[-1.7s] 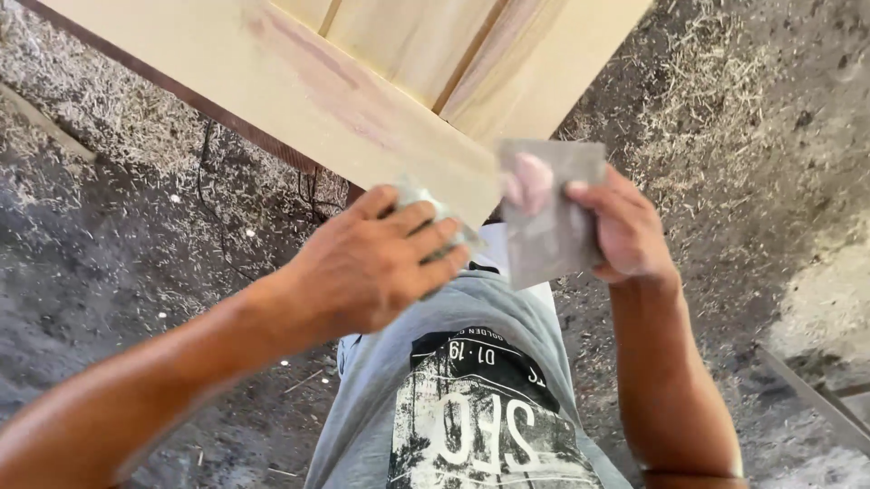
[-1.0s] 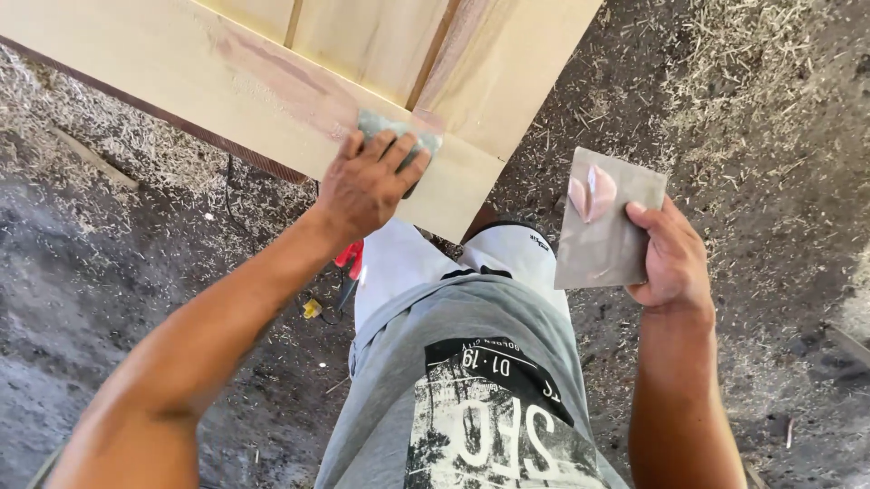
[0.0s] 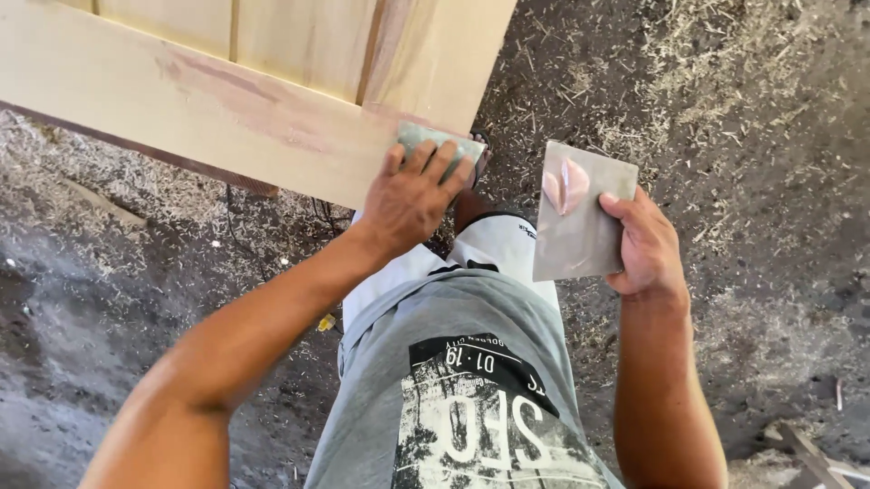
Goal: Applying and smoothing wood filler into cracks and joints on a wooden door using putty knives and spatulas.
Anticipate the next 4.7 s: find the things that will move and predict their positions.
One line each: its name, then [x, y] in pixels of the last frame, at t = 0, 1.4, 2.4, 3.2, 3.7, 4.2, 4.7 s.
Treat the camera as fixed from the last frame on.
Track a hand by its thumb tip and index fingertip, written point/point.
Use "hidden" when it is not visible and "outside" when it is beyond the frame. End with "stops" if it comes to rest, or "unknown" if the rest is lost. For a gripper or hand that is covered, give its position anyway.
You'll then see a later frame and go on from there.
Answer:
putty scraper with black grip: [438, 155] [474, 191] [426, 246] outside outside outside outside
wide metal spatula with pink filler: [585, 213] [590, 196] [594, 186] outside outside outside outside
left hand: [442, 191]/[465, 159] [467, 215]/[479, 178] [424, 291]/[454, 251] outside outside outside outside
right hand: [610, 196]/[596, 173] [617, 184]/[603, 156] [611, 161]/[568, 127] outside outside outside outside

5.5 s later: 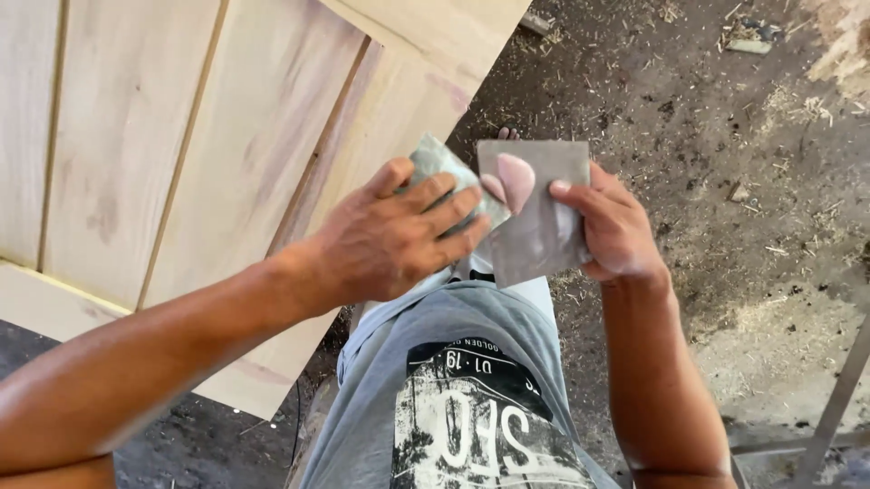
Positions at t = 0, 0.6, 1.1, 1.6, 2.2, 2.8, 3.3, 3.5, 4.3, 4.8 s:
putty scraper with black grip: [449, 193] [387, 76] [358, 84] [422, 148] [387, 53] [512, 147] [445, 212] [393, 225] [307, 231] [303, 157]
wide metal spatula with pink filler: [536, 209] [576, 222] [574, 216] [533, 207] [643, 131] [652, 125] [530, 150] [509, 115] [386, 97] [450, 69]
left hand: [451, 239]/[477, 215] [383, 114]/[413, 93] [355, 113]/[383, 91] [407, 193]/[446, 151] [388, 78]/[383, 32] [514, 186]/[518, 127] [482, 250]/[481, 214] [423, 255]/[414, 222] [309, 256]/[317, 212] [303, 189]/[305, 155]
right hand: [563, 185]/[538, 169] [601, 205]/[586, 183] [600, 201]/[587, 180] [556, 185]/[539, 165] [683, 104]/[657, 73] [675, 99]/[646, 86] [537, 121]/[504, 107] [509, 82]/[473, 76] [368, 70]/[363, 67] [443, 32]/[436, 27]

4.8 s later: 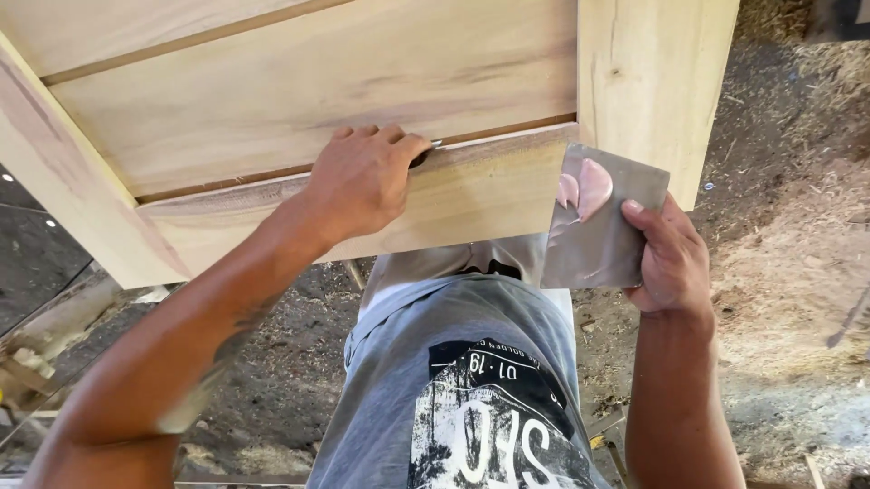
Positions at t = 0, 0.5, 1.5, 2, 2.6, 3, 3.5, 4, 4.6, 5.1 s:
putty scraper with black grip: [421, 151] [404, 171] [375, 152] [409, 168] [421, 158] [392, 141] [356, 191] [487, 239] [593, 258] [703, 257]
wide metal spatula with pink filler: [604, 219] [614, 220] [617, 220] [603, 217] [602, 219] [609, 223] [589, 225] [580, 240] [733, 220] [807, 241]
left hand: [399, 180]/[423, 147] [413, 198]/[427, 158] [363, 163]/[403, 147] [416, 192]/[430, 157] [396, 173]/[425, 158] [375, 138]/[415, 139] [351, 215]/[394, 179] [493, 293]/[518, 265] [594, 295]/[639, 273] [709, 317]/[751, 285]
right hand: [634, 206]/[618, 172] [646, 205]/[625, 179] [646, 202]/[622, 180] [628, 198]/[607, 177] [628, 199]/[606, 177] [639, 205]/[617, 187] [611, 206]/[586, 186] [604, 230]/[583, 191] [777, 202]/[732, 150] [852, 215]/[794, 186]

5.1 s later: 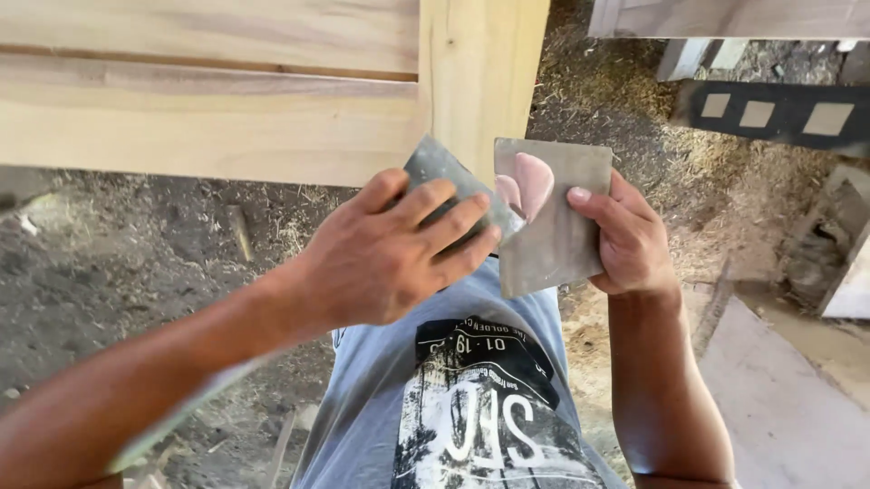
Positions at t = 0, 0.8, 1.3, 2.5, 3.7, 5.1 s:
putty scraper with black grip: [455, 198] [85, 96] [170, 108] [498, 222] [432, 105] [428, 135]
wide metal spatula with pink filler: [552, 215] [597, 157] [589, 161] [623, 215] [638, 230] [623, 239]
left hand: [452, 254]/[489, 231] [94, 119]/[75, 80] [172, 139]/[164, 90] [498, 274]/[536, 247] [418, 132]/[452, 98] [421, 162]/[451, 130]
right hand: [580, 195]/[549, 166] [605, 195]/[623, 149] [619, 139]/[606, 121] [659, 196]/[631, 162] [672, 221]/[659, 192] [648, 225]/[623, 195]

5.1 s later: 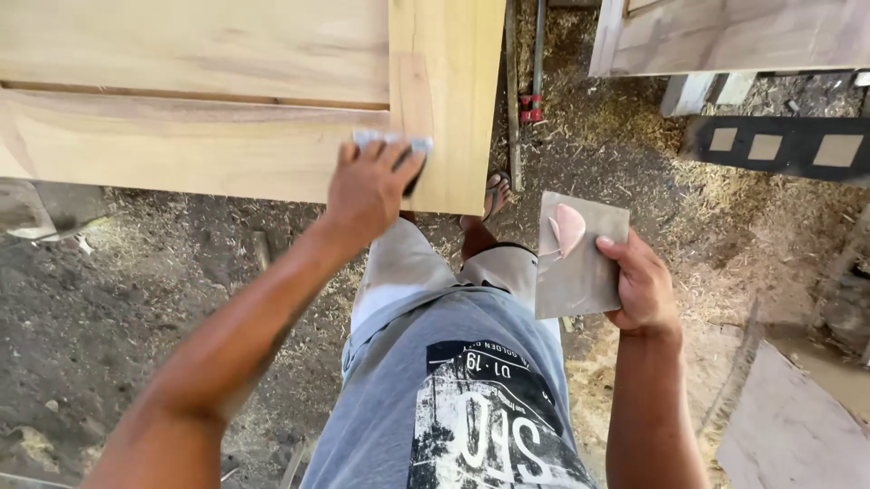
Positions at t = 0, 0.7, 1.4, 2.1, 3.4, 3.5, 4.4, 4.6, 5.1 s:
putty scraper with black grip: [397, 156] [423, 167] [238, 283] outside hidden hidden hidden hidden outside
wide metal spatula with pink filler: [582, 255] [584, 236] [349, 234] outside hidden hidden hidden hidden outside
left hand: [391, 181]/[418, 152] [426, 191]/[445, 165] [271, 321]/[259, 306] outside unknown
right hand: [603, 241]/[583, 213] [618, 225]/[604, 211] [348, 215]/[328, 171] outside unknown

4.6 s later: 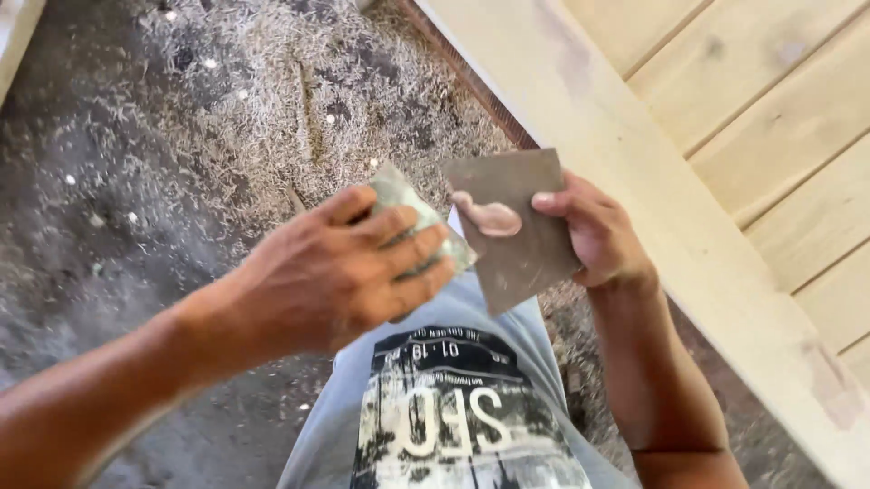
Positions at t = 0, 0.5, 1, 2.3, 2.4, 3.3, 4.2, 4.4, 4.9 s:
putty scraper with black grip: [412, 228] [461, 48] [439, 94] [424, 156] [438, 157] [335, 159] [339, 169] [400, 211] [386, 97]
wide metal spatula with pink filler: [514, 225] [588, 259] [545, 310] [555, 276] [562, 275] [473, 315] [463, 304] [442, 278] [536, 259]
left hand: [418, 282]/[446, 255] [427, 50]/[463, 49] [417, 91]/[446, 86] [399, 150]/[437, 155] [414, 146]/[447, 152] [318, 144]/[349, 158] [320, 156]/[343, 172] [378, 247]/[425, 227] [367, 103]/[406, 96]
right hand: [547, 187]/[500, 158] [630, 252]/[606, 219] [582, 309]/[566, 275] [595, 270]/[572, 243] [603, 266]/[578, 238] [504, 319]/[493, 290] [497, 303]/[487, 274] [476, 274]/[459, 251] [586, 263]/[565, 242]

